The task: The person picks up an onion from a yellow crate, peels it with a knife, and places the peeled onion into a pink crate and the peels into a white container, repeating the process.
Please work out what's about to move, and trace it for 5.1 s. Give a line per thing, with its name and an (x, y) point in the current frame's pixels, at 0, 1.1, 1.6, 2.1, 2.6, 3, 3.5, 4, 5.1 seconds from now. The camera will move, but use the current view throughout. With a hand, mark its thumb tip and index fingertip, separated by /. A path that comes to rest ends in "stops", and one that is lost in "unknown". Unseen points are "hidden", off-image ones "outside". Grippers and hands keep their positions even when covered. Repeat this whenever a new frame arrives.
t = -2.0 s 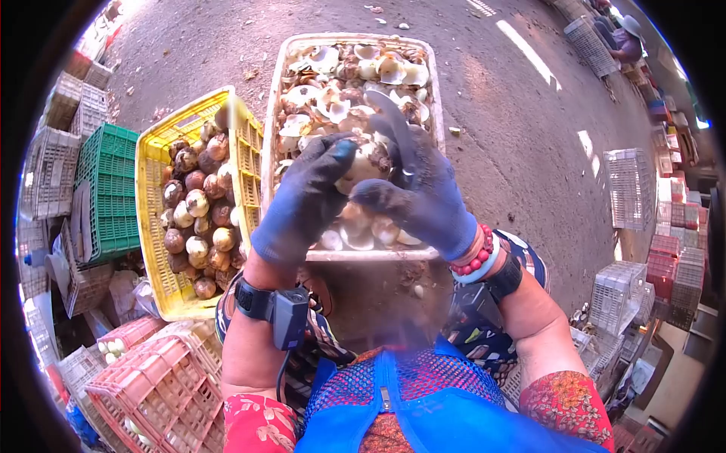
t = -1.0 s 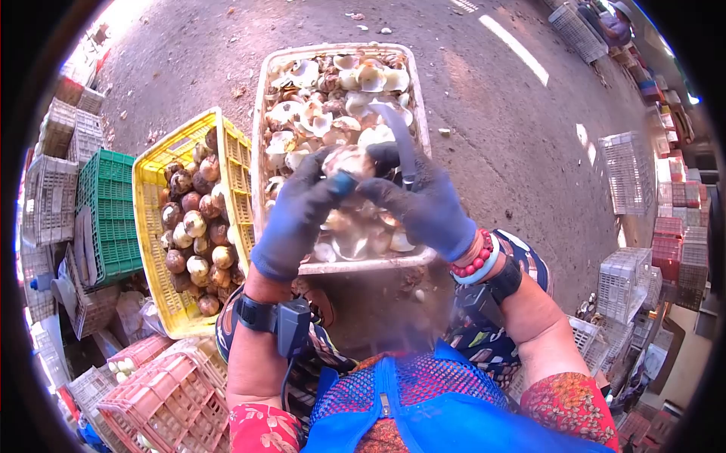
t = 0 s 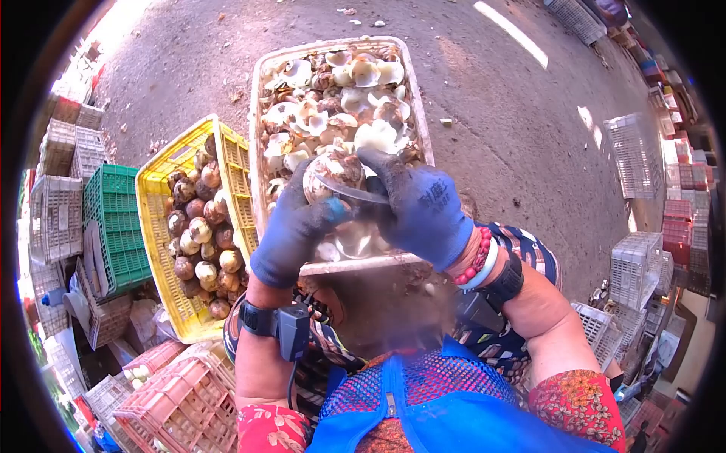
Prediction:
curved knife: (363, 195) (369, 147) (365, 189) (384, 147) (372, 165) (387, 149) (404, 132) (372, 151) (359, 156)
large brown-streaked onion: (334, 179) (308, 176) (321, 176) (332, 180) (343, 191) (338, 193) (334, 195) (345, 193) (340, 177)
left hand: (347, 203)/(341, 162) (324, 192)/(306, 145) (347, 198)/(305, 147) (356, 199)/(320, 149) (363, 217)/(339, 162) (339, 205)/(342, 167) (335, 202)/(342, 170) (337, 189)/(342, 166) (340, 186)/(333, 158)
right hand: (375, 196)/(365, 149) (373, 173)/(379, 165) (360, 208)/(352, 180) (364, 194)/(357, 132) (368, 203)/(364, 178) (374, 185)/(358, 173) (398, 166)/(375, 157) (367, 180)/(363, 170) (335, 207)/(346, 160)

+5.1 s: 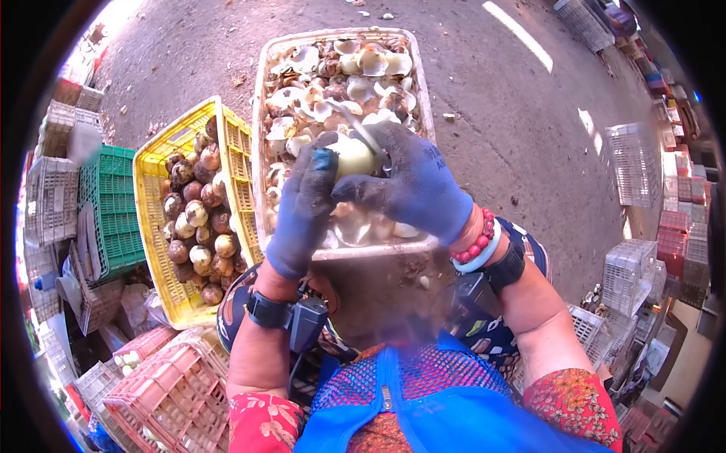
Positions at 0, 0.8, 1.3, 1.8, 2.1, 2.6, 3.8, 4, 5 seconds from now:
curved knife: (370, 139) (429, 144) (413, 154) (399, 163) (385, 153) (381, 152) (365, 190) (360, 184) (376, 124)
large brown-streaked onion: (348, 160) (389, 116) (220, 224) hidden hidden hidden hidden hidden hidden
golden-brown onion: (225, 246) (225, 246) (225, 246) (225, 246) (223, 245) (206, 233) (343, 177) (339, 163) (329, 162)
left hand: (348, 169)/(341, 141) (300, 140)/(283, 132) (156, 207)/(201, 183) (125, 423)/(119, 427) (223, 258)/(211, 245) (186, 236)/(197, 228) (323, 140)/(355, 142) (309, 137)/(345, 141) (343, 163)/(315, 135)
right hand: (343, 189)/(356, 143) (427, 98)/(377, 115) (383, 128)/(368, 143) (381, 130)/(370, 141) (382, 137)/(366, 150) (376, 140)/(358, 163) (361, 202)/(365, 242) (350, 199)/(350, 223) (351, 154)/(346, 133)

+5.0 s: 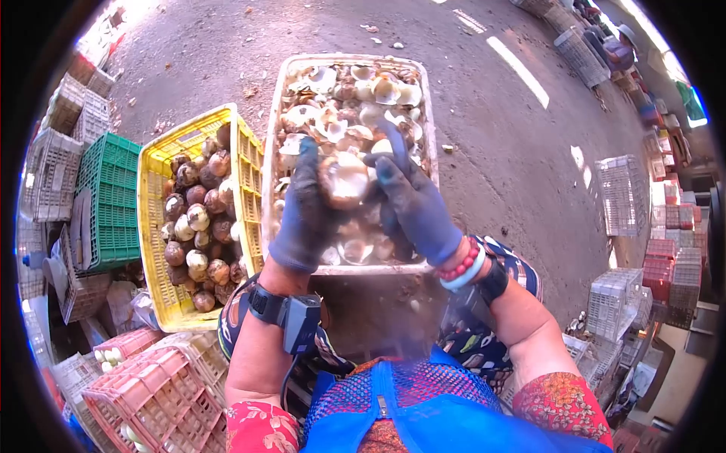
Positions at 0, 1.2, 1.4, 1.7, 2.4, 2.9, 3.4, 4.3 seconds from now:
curved knife: (398, 149) (391, 162) (392, 163) (392, 164) (419, 144) (423, 147) (428, 151) (378, 204)
golden-brown onion: (345, 180) (366, 185) (382, 179) (375, 181) (374, 182) (378, 182) (353, 166) (366, 193)
left hand: (366, 181)/(341, 153) (373, 187)/(366, 164) (390, 194)/(375, 169) (385, 206)/(365, 185) (388, 193)/(378, 183) (373, 180)/(378, 171) (367, 174)/(361, 149) (379, 214)/(372, 180)
right hand: (376, 173)/(368, 155) (380, 204)/(377, 170) (394, 208)/(379, 160) (400, 208)/(380, 165) (412, 181)/(398, 172) (425, 154)/(411, 155) (412, 180)/(400, 157) (392, 204)/(390, 186)

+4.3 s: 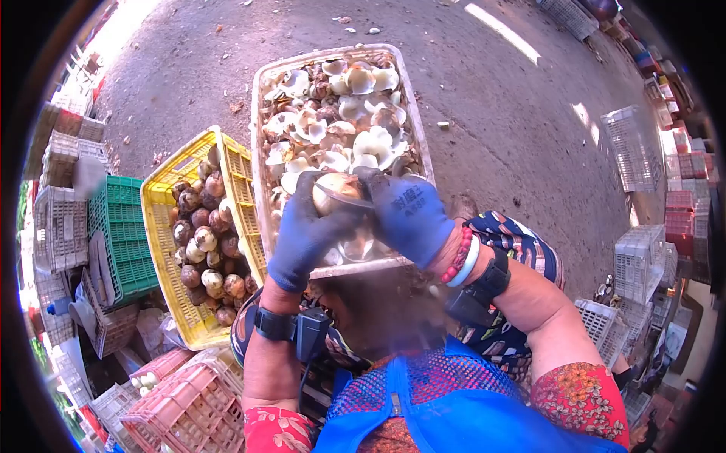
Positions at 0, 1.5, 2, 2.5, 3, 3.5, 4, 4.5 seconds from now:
curved knife: (354, 203) (358, 207) (357, 218) (351, 207) (344, 194) (355, 165) (358, 165) (375, 156)
golden-brown onion: (337, 195) (331, 194) (339, 209) (317, 211) (295, 186) (315, 194) (321, 198) (322, 190)
left hand: (352, 214)/(342, 179) (344, 214)/(340, 180) (350, 222)/(345, 192) (329, 229)/(323, 188) (314, 193)/(291, 165) (329, 211)/(315, 170) (330, 207)/(332, 179) (302, 176)/(329, 173)
right hand: (368, 200)/(364, 181) (365, 207)/(358, 166) (361, 208)/(355, 172) (372, 175)/(378, 163) (341, 228)/(326, 217) (344, 210)/(333, 163) (355, 208)/(348, 184) (380, 186)/(353, 190)

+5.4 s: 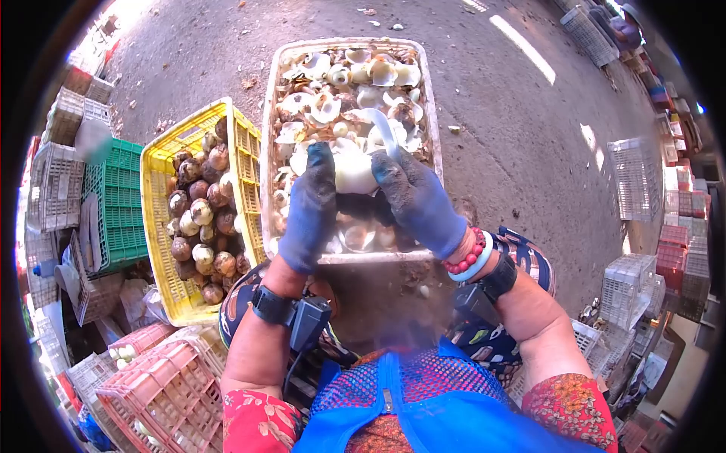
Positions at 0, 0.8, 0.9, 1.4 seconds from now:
curved knife: (388, 138) (403, 135) (406, 136) (416, 133)
golden-brown onion: (353, 171) (364, 167) (368, 164) (373, 154)
left hand: (320, 147)/(360, 173) (338, 163)/(347, 156) (344, 165)/(353, 158) (309, 146)/(314, 144)
right hand: (378, 162)/(370, 162) (382, 164)/(370, 155) (395, 161)/(370, 159) (386, 156)/(374, 155)

